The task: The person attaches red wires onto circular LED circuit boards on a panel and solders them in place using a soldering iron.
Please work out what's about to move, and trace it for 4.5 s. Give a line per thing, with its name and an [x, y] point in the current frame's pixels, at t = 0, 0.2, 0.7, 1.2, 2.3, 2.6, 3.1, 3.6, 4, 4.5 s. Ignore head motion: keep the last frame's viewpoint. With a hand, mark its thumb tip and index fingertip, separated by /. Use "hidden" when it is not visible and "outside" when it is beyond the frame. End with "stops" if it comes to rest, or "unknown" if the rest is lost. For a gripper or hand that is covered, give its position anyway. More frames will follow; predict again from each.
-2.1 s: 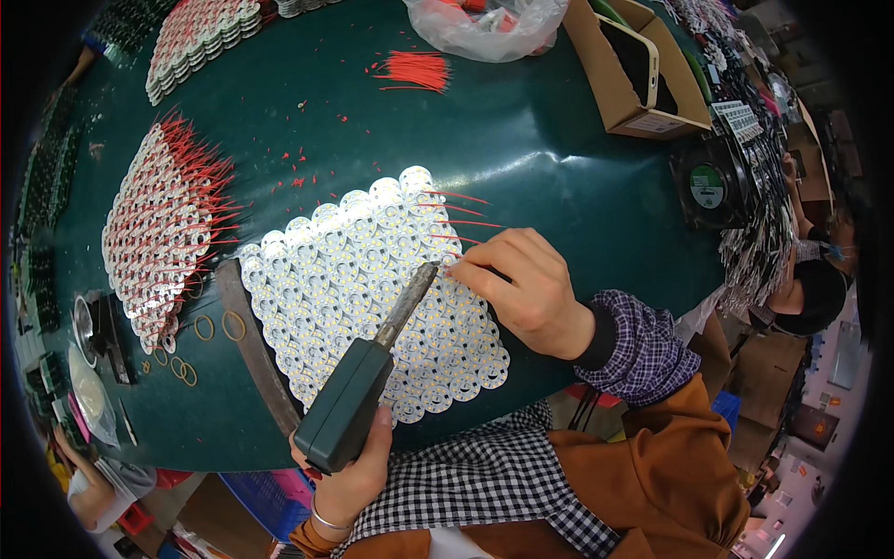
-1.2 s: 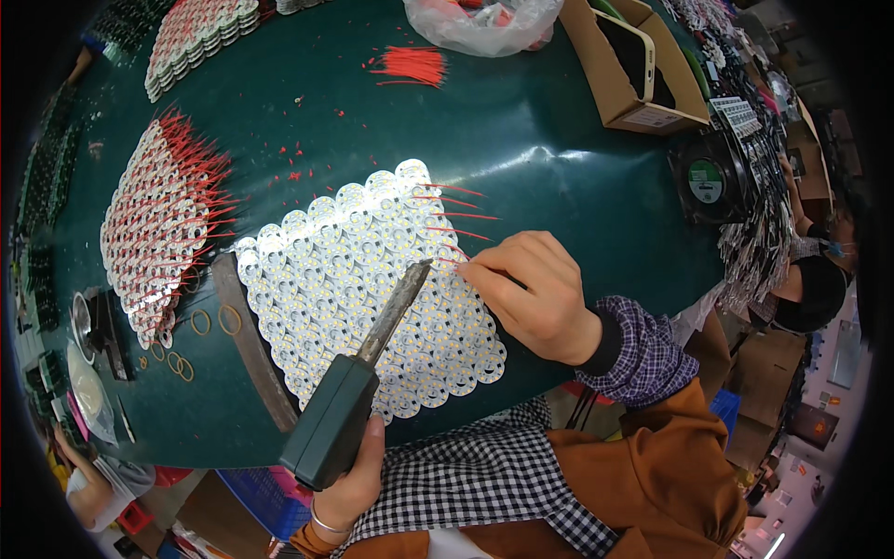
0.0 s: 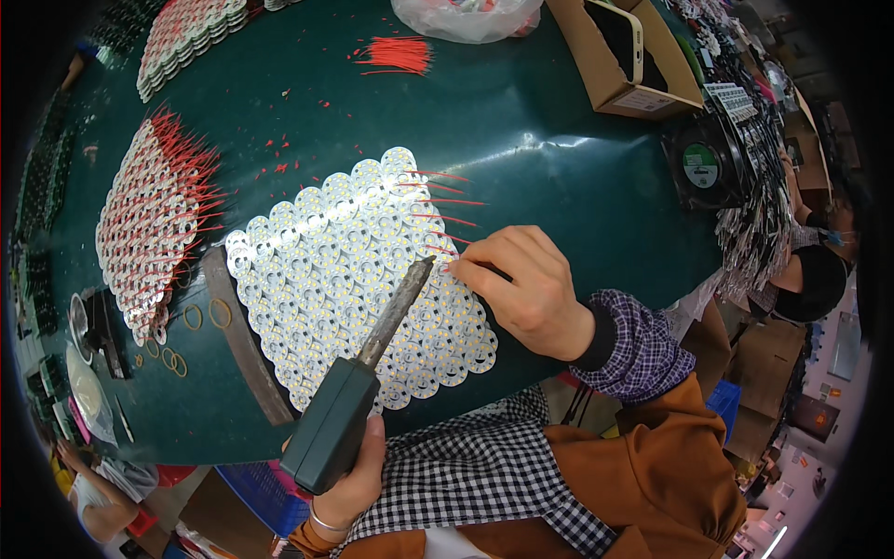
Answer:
dark green soldering gun: [348, 380] [348, 381] [360, 377] [364, 380] [379, 389] [367, 397] [356, 401] [367, 400] [376, 399] [360, 410]
small bunch of red wires: [451, 261] [449, 269] [448, 273] [447, 274] [464, 289] [465, 288] [464, 294] stops
left hand: [369, 424]/[353, 402] [369, 428]/[351, 401] [379, 420]/[364, 398] [380, 422]/[372, 409] [392, 432]/[377, 407] [388, 434]/[375, 415] [380, 445]/[360, 414] [387, 444]/[370, 413] [391, 441]/[375, 415] [381, 444]/[366, 425]
right hand: [473, 279]/[462, 267] [470, 288]/[461, 275] [469, 289]/[458, 280] [469, 287]/[460, 279] [486, 305]/[478, 294] [487, 303]/[479, 293] [484, 313]/[475, 304] [476, 314]/[472, 308] stops

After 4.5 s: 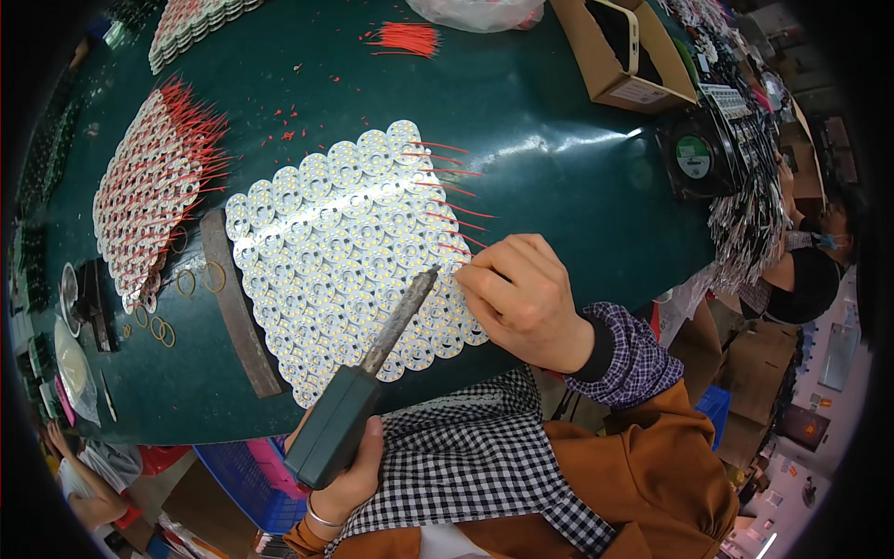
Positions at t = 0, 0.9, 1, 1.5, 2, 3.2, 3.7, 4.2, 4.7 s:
dark green soldering gun: [351, 387] [288, 353] [283, 350] [286, 348] [289, 358] [360, 375] [380, 375] [351, 389] [364, 390]
small bunch of red wires: hidden hidden hidden [406, 32] [440, 64] [472, 289] [472, 292] [475, 293] [470, 305]
left hand: [371, 424]/[356, 403] [318, 392]/[285, 365] [319, 395]/[283, 364] [314, 390]/[280, 362] [322, 407]/[288, 376] [378, 428]/[364, 398] [392, 423]/[382, 402] [373, 434]/[355, 406] [378, 435]/[363, 407]
right hand: [470, 283]/[471, 280] [417, 37]/[416, 36] [420, 40]/[414, 36] [423, 37]/[416, 27] [468, 66]/[462, 63] [492, 298]/[488, 288] [495, 299]/[489, 289] [499, 299]/[492, 288] [491, 313]/[486, 302]

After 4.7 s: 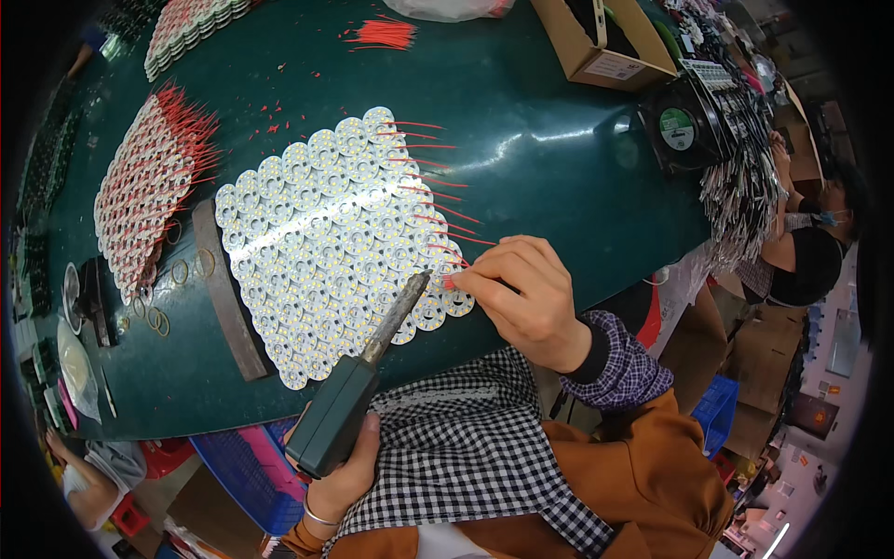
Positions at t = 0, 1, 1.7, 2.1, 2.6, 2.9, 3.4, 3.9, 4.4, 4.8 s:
dark green soldering gun: [351, 376] [360, 373] [344, 382] [365, 382] [372, 382] [357, 390] [357, 390] [368, 390] [347, 406] [338, 400]
small bunch of red wires: [450, 282] [449, 283] [468, 295] [467, 295] [465, 297] [464, 296] [464, 310] [458, 310] [459, 308] [452, 312]
left hand: [366, 422]/[349, 392] [376, 418]/[362, 395] [366, 430]/[349, 402] [379, 430]/[365, 400] [381, 429]/[372, 410] [374, 432]/[363, 416] [373, 437]/[356, 406] [379, 436]/[363, 409] [361, 437]/[348, 418] [359, 441]/[340, 414]
right hand: [472, 291]/[465, 278] [473, 293]/[464, 279] [488, 300]/[484, 289] [489, 302]/[481, 292] [490, 303]/[482, 293] [486, 300]/[481, 292] [484, 316]/[483, 308] [479, 316]/[477, 310] [483, 315]/[475, 306] [480, 323]/[470, 307]

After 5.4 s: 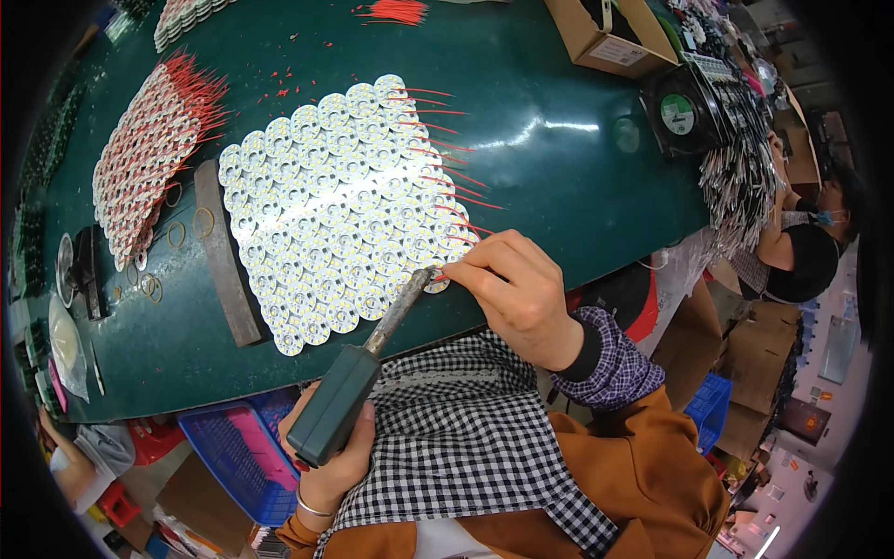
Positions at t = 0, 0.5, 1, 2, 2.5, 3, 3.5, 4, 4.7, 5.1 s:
dark green soldering gun: [353, 365] [328, 387] [338, 378] [321, 388] [335, 361] [335, 361] [334, 355] [346, 347] [317, 348] [331, 339]
small bunch of red wires: [441, 275] [441, 275] [439, 285] [436, 286] [423, 257] [422, 257] [428, 244] [428, 242] [415, 228] [414, 223]
left hand: [362, 410]/[351, 387] [343, 416]/[330, 394] [354, 421]/[337, 390] [339, 423]/[324, 399] [352, 403]/[336, 373] [351, 399]/[338, 377] [349, 401]/[330, 365] [353, 391]/[344, 370] [336, 392]/[316, 359] [347, 379]/[333, 352]
right hand: [468, 282]/[457, 270] [466, 282]/[456, 269] [472, 296]/[457, 284] [470, 296]/[455, 281] [455, 267]/[439, 256] [456, 268]/[440, 256] [459, 258]/[446, 245] [457, 253]/[445, 243] [440, 242]/[434, 233] [439, 236]/[434, 228]

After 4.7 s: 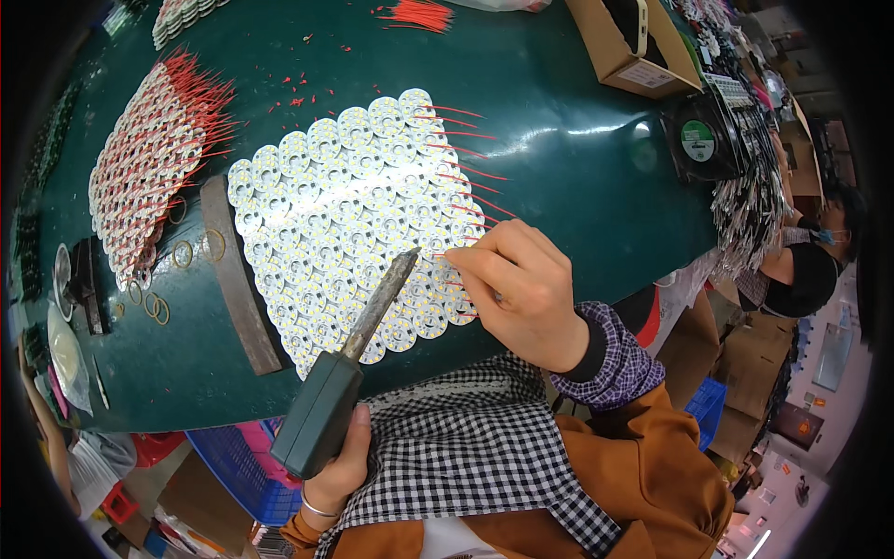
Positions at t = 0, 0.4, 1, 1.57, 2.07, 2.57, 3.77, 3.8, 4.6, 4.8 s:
dark green soldering gun: [335, 370] [350, 362] [293, 379] [202, 360] [240, 326] [251, 333] [355, 351] [355, 351] [323, 351] [326, 344]
small bunch of red wires: hidden hidden hidden hidden [411, 9] [443, 111] [443, 248] [444, 248] [429, 238] [425, 234]
left hand: [355, 413]/[336, 382] [366, 401]/[353, 375] [328, 415]/[300, 387] [246, 398]/[206, 365] [271, 373]/[226, 341] [305, 389]/[262, 348] [367, 397]/[354, 372] [368, 397]/[354, 373] [347, 401]/[326, 365] [351, 397]/[330, 360]
right hand: [465, 269]/[461, 262] [463, 263]/[459, 256] [476, 248]/[467, 243] [426, 29]/[424, 25] [429, 20]/[420, 16] [491, 111]/[487, 108] [469, 262]/[460, 240] [469, 262]/[460, 240] [465, 252]/[446, 228] [459, 249]/[440, 225]

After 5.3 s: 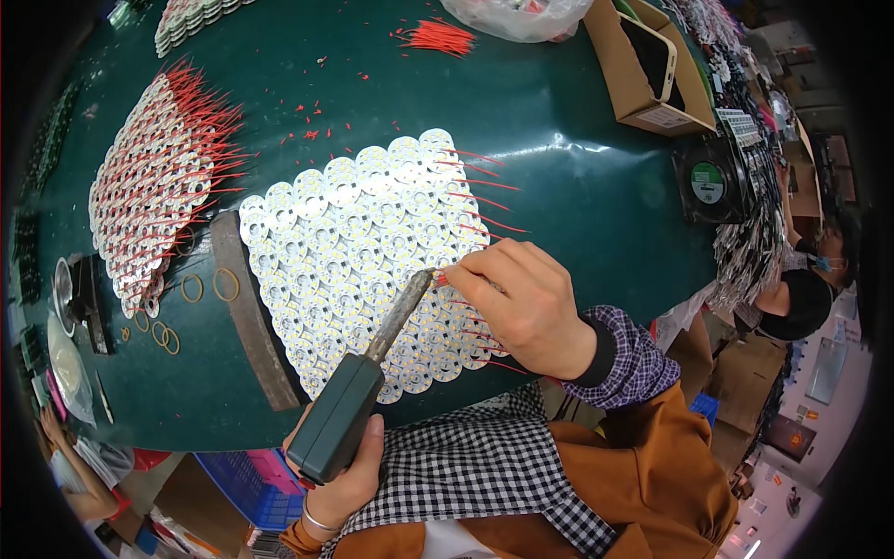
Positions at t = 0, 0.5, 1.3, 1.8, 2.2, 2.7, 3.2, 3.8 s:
dark green soldering gun: [355, 376] [335, 389] [358, 366] [335, 382] [333, 360] [347, 351] [309, 379] [352, 333]
small bunch of red wires: [441, 279] [443, 277] [449, 265] [450, 264] [434, 247] [431, 249] [436, 241] [438, 231]
left hand: [372, 425]/[356, 395] [363, 435]/[347, 412] [375, 421]/[357, 387] [361, 429]/[347, 401] [355, 416]/[332, 376] [365, 406]/[350, 376] [335, 433]/[322, 400] [366, 395]/[350, 360]
right hand: [471, 295]/[457, 273] [468, 294]/[457, 271] [480, 284]/[470, 261] [480, 281]/[467, 258] [467, 262]/[452, 244] [461, 261]/[447, 243] [469, 258]/[461, 241] [471, 246]/[458, 228]

